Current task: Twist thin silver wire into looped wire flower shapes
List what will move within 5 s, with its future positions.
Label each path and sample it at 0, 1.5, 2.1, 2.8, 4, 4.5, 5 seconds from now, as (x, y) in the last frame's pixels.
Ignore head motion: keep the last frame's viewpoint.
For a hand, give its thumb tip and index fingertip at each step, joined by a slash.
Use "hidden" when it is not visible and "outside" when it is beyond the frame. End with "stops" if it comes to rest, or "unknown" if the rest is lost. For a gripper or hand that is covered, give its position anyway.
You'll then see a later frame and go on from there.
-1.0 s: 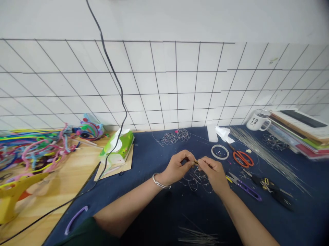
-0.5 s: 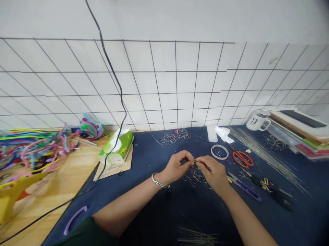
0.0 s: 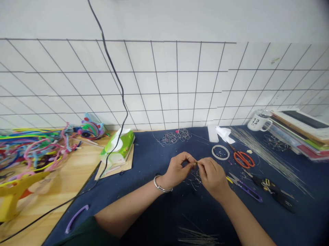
looped silver wire flower: (195, 178) (195, 177) (192, 179) (190, 189) (198, 188) (200, 187) (194, 164)
left hand: (194, 163)/(193, 164) (193, 165)/(197, 166) (193, 165)/(198, 168) (193, 174)/(198, 178) (196, 171)/(195, 166) (198, 171)/(194, 168) (191, 155)/(188, 155)
right hand: (201, 166)/(198, 166) (202, 167)/(200, 166) (202, 166)/(198, 168) (203, 165)/(201, 167) (202, 169)/(200, 172) (203, 169)/(200, 171) (195, 175)/(198, 162)

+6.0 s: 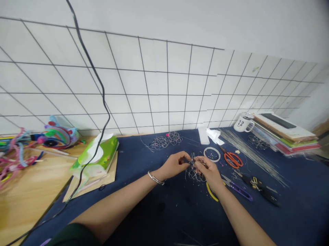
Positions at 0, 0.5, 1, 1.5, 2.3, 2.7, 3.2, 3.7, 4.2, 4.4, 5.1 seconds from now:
looped silver wire flower: (195, 170) (190, 168) (190, 168) (188, 166) (187, 167) (188, 168) (189, 166) (192, 167) (195, 169) stops
left hand: (189, 165)/(191, 161) (186, 158)/(187, 158) (187, 161)/(187, 159) (185, 158)/(186, 157) (186, 159)/(186, 158) (186, 160)/(186, 159) (186, 159)/(189, 157) (185, 162)/(187, 161) (188, 167)/(195, 164) (185, 166)/(193, 166) (184, 164)/(185, 164)
right hand: (198, 163)/(196, 159) (199, 165)/(197, 157) (200, 165)/(197, 155) (201, 164)/(196, 160) (199, 168)/(191, 164) (199, 170)/(194, 170) (203, 168)/(197, 168) (202, 166)/(198, 166) (204, 164)/(200, 165) stops

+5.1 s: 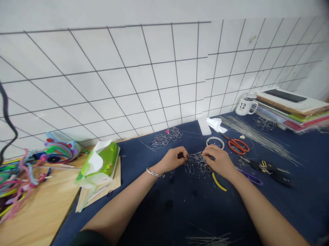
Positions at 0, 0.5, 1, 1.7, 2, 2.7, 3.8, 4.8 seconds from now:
looped silver wire flower: (197, 163) (194, 165) (195, 166) (195, 162) (195, 163) (192, 158) (195, 162) (198, 165)
left hand: (186, 159)/(186, 159) (183, 158)/(187, 154) (182, 162)/(188, 158) (182, 161)/(186, 157) (185, 159)/(186, 155) (183, 156)/(185, 150) (185, 152)/(186, 153) (187, 151)/(186, 152)

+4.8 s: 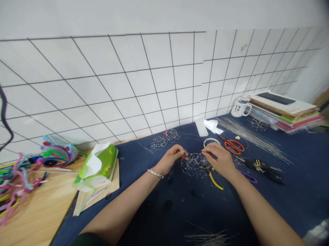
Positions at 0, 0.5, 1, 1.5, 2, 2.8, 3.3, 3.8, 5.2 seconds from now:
looped silver wire flower: (195, 164) (195, 161) (194, 163) (191, 151) (190, 150) (193, 150) (192, 146) (193, 148) (191, 154)
left hand: (185, 151)/(184, 153) (183, 150)/(184, 152) (185, 153)/(185, 154) (190, 159)/(192, 160) (191, 161)/(193, 162) (187, 157)/(186, 158) (185, 156)/(184, 156) (184, 154)/(184, 155) (191, 160)/(193, 158)
right hand: (206, 153)/(203, 153) (206, 153)/(203, 153) (201, 157)/(202, 160) (196, 160)/(195, 161) (197, 163)/(192, 157) (193, 167)/(192, 160) (197, 162)/(195, 159) (198, 163)/(195, 160) (196, 160)/(194, 159)

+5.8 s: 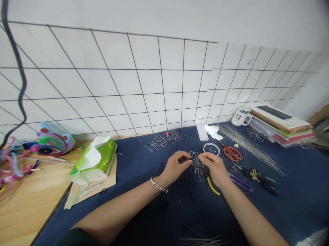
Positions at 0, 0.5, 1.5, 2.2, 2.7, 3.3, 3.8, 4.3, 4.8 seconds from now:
looped silver wire flower: (198, 166) (196, 166) (190, 178) (175, 157) (173, 157) (181, 163) (191, 176) stops
left hand: (191, 161)/(191, 158) (189, 160)/(189, 157) (190, 165)/(193, 167) (171, 149)/(173, 149) (171, 148)/(173, 149) (181, 154)/(183, 155) (191, 167)/(195, 168) stops
right hand: (202, 157)/(200, 156) (202, 158)/(200, 157) (192, 170)/(191, 172) (190, 168)/(189, 169) (164, 185)/(166, 187) (197, 167)/(196, 168) (199, 171)/(197, 173) (200, 170)/(196, 172) (200, 171)/(199, 174)

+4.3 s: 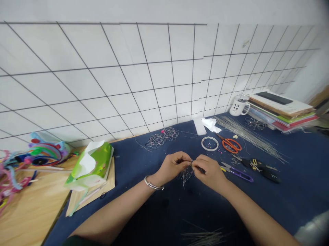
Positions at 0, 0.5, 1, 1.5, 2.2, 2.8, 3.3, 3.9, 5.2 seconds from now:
left hand: (190, 162)/(191, 163) (189, 163)/(191, 163) (190, 163)/(192, 163) (188, 163)/(191, 162) (187, 163)/(190, 164) (188, 162)/(188, 161) (188, 159)/(188, 159) (188, 162)/(190, 162) (185, 159)/(187, 157)
right hand: (197, 166)/(193, 169) (197, 167)/(196, 171) (197, 165)/(196, 169) (195, 164)/(194, 166) stops

